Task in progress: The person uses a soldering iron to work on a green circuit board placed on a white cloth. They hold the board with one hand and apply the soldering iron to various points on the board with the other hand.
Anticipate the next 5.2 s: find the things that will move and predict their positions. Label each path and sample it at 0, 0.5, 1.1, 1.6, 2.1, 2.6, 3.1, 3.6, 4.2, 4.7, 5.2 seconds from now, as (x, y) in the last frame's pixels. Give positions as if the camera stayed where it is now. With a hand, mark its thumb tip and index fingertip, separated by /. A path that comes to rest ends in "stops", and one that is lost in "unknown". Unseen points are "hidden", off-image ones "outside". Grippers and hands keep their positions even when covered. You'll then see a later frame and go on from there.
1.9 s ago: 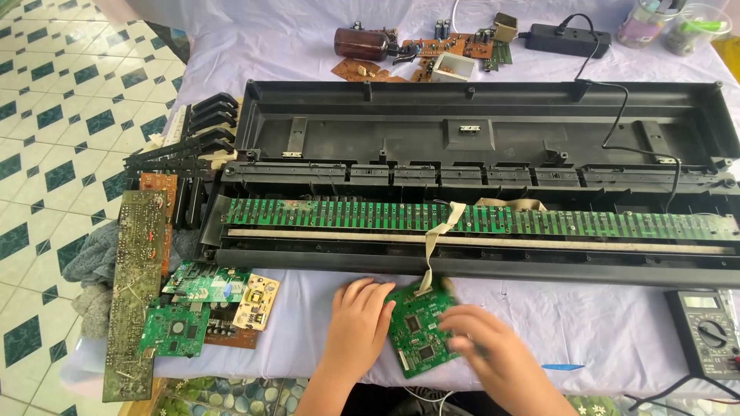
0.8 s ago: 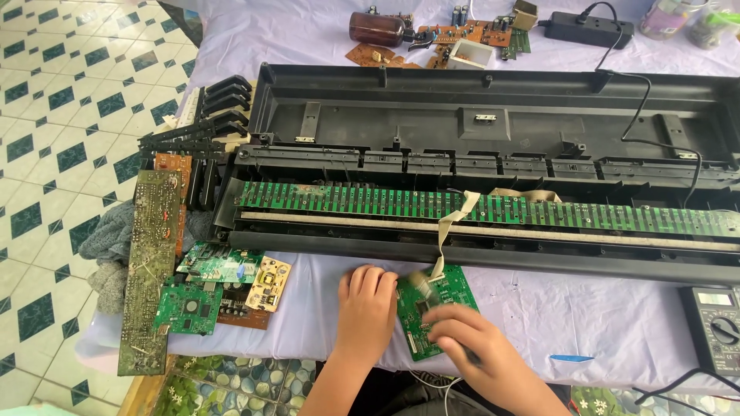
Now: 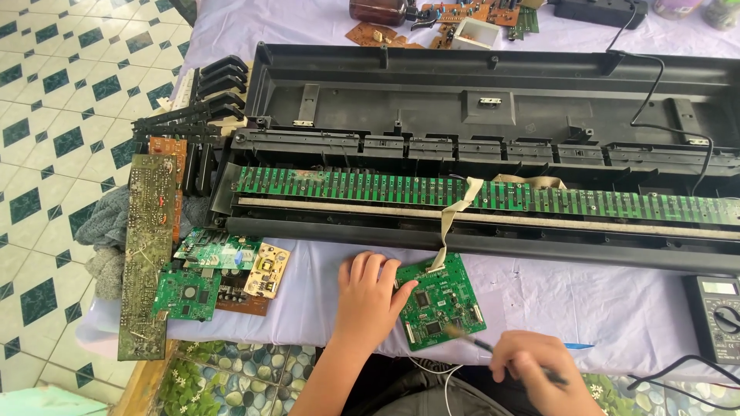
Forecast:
small paintbrush: (503, 354) (596, 318) (688, 331) stops
soldering iron: hidden hidden outside outside outside outside (535, 282) (525, 293) (511, 293) (520, 292) (523, 290)
left hand: (412, 281)/(395, 269) (411, 278)/(400, 266) (411, 279)/(402, 265) (410, 278)/(401, 263) (409, 279)/(401, 264) (409, 278)/(401, 266) (414, 276)/(408, 264) (408, 274)/(406, 264) (407, 273)/(404, 265) stops
right hand: (518, 349)/(496, 378) (567, 335)/(564, 331) (661, 344)/(669, 328) outside outside outside (492, 277)/(492, 278) (496, 281)/(498, 277) (477, 288)/(480, 281) (488, 281)/(489, 281) (490, 279)/(489, 279)

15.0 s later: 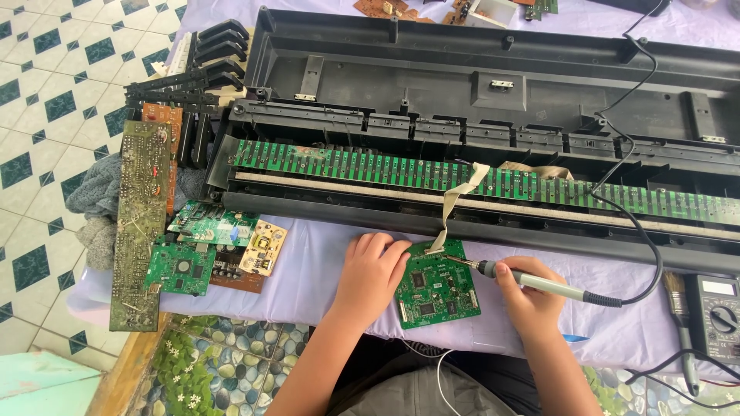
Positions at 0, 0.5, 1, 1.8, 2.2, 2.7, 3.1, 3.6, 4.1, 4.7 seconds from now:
soldering iron: (531, 280) (530, 280) (528, 282) (550, 282) (546, 282) (525, 283) (515, 286) (503, 283) stops
left hand: (406, 254)/(406, 248) (406, 255)/(407, 248) (406, 255)/(406, 247) (397, 254)/(401, 257) (396, 254)/(401, 255) (396, 254)/(402, 256) (394, 255)/(400, 257) (395, 253)/(399, 258) stops
right hand: (496, 262)/(497, 265) (495, 263)/(498, 266) (494, 265)/(496, 268) (526, 264)/(513, 273) (522, 264)/(510, 276) (499, 266)/(492, 270) (488, 269)/(481, 271) (474, 274)/(470, 267) stops

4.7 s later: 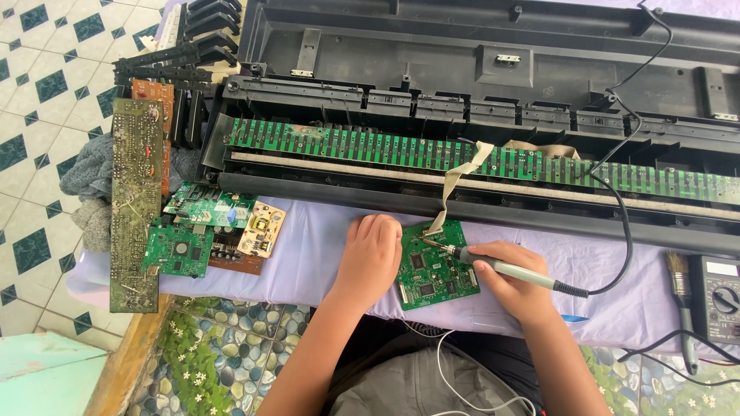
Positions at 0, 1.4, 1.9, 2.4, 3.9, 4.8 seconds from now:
soldering iron: (504, 267) (520, 271) (512, 270) (514, 267) (513, 278) (551, 267)
right hand: (476, 258)/(471, 251) (489, 256)/(482, 263) (482, 259)/(477, 259) (487, 255)/(481, 255) (484, 264)/(480, 270) (533, 246)/(515, 260)

